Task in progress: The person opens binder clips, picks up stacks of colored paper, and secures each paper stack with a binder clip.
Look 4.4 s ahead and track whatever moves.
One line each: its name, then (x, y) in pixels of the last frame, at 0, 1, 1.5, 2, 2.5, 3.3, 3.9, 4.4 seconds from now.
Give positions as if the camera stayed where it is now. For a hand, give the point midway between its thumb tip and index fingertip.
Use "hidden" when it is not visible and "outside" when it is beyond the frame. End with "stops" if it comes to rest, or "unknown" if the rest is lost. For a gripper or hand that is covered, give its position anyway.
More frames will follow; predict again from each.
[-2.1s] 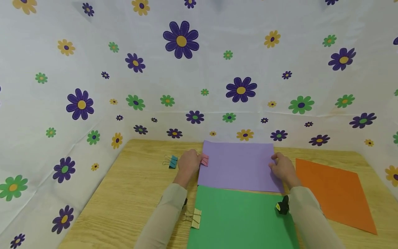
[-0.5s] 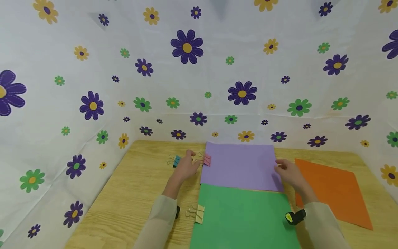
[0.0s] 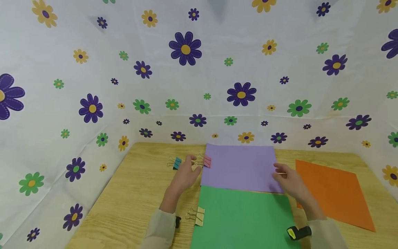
right hand: (262, 167) (268, 168) (267, 166) (267, 168) (271, 167) (274, 165) (282, 162) (293, 163)

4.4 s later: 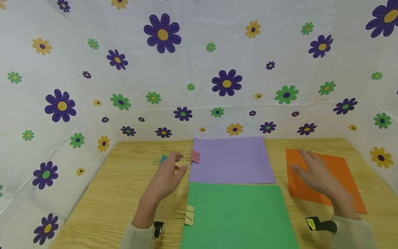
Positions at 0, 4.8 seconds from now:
left hand: (180, 158) (165, 154)

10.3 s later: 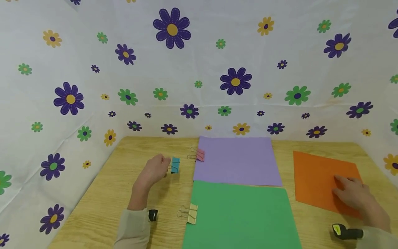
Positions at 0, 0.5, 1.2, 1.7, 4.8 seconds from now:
teal binder clip: (175, 165) (174, 164) (173, 163) (173, 164) (169, 153)

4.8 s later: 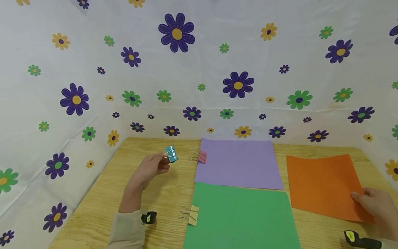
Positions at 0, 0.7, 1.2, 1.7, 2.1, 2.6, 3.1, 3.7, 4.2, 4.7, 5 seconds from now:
teal binder clip: (171, 154) (173, 150) (175, 150) (172, 148) (174, 149) (177, 152) (178, 152) (181, 153) (179, 159) (177, 159) (175, 163)
orange paper stack: (325, 186) (323, 184) (325, 180) (323, 177) (322, 175) (318, 173) (320, 168) (322, 163) (317, 161) (308, 162) (304, 163)
left hand: (162, 154) (167, 156) (166, 153) (164, 152) (167, 153) (168, 154) (169, 154) (171, 156) (171, 154) (168, 156) (170, 157)
right hand: (342, 189) (338, 188) (341, 181) (341, 178) (339, 175) (337, 173) unknown

